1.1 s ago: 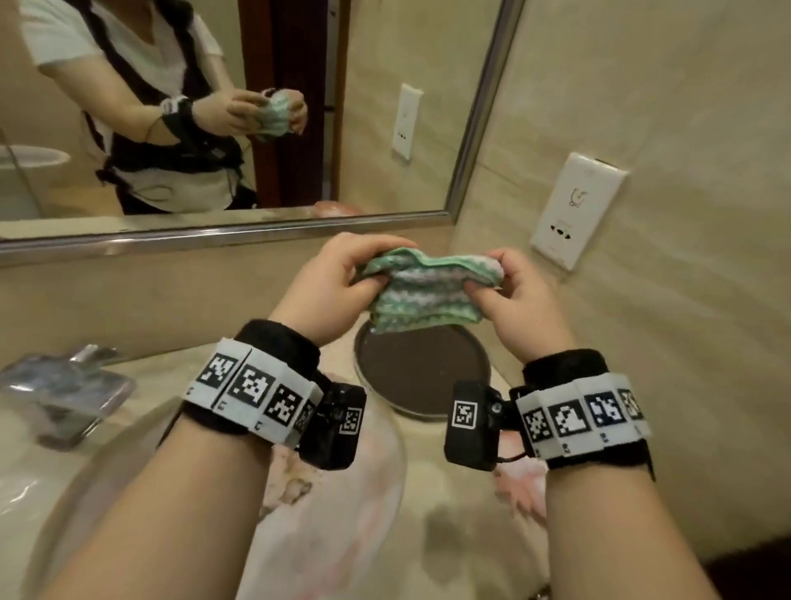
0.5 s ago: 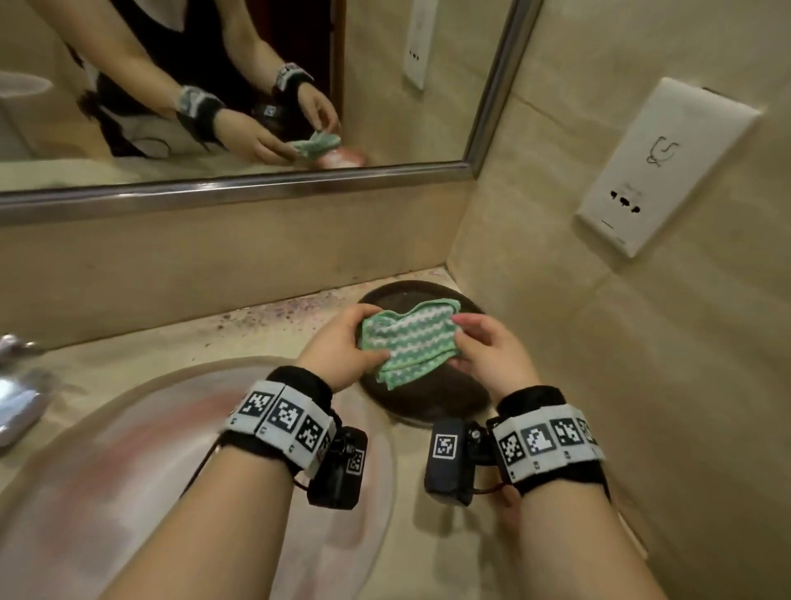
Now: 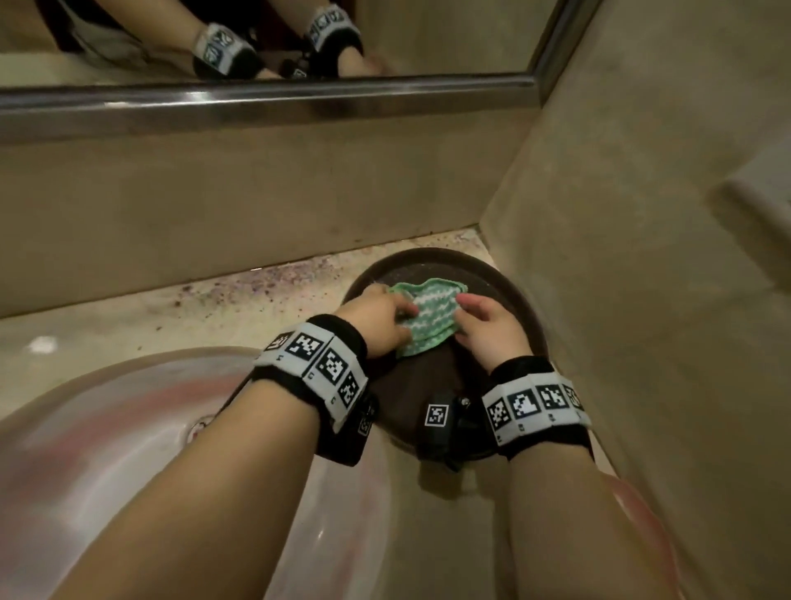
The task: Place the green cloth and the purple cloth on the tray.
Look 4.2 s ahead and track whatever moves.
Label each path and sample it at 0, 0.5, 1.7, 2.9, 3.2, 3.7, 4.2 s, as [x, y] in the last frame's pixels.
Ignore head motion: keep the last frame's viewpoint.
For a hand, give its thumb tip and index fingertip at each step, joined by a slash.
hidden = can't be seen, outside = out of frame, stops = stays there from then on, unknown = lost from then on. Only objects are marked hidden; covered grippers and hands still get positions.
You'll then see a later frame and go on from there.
green and white zigzag cloth: [428, 314] [424, 313] [416, 300] stops
purple cloth: hidden hidden hidden outside outside outside [483, 401]
left hand: [409, 329]/[415, 306] [394, 320]/[391, 292] unknown
right hand: [450, 309]/[446, 296] [459, 316]/[452, 299] outside outside outside [309, 484]/[305, 459] [489, 363]/[478, 351]

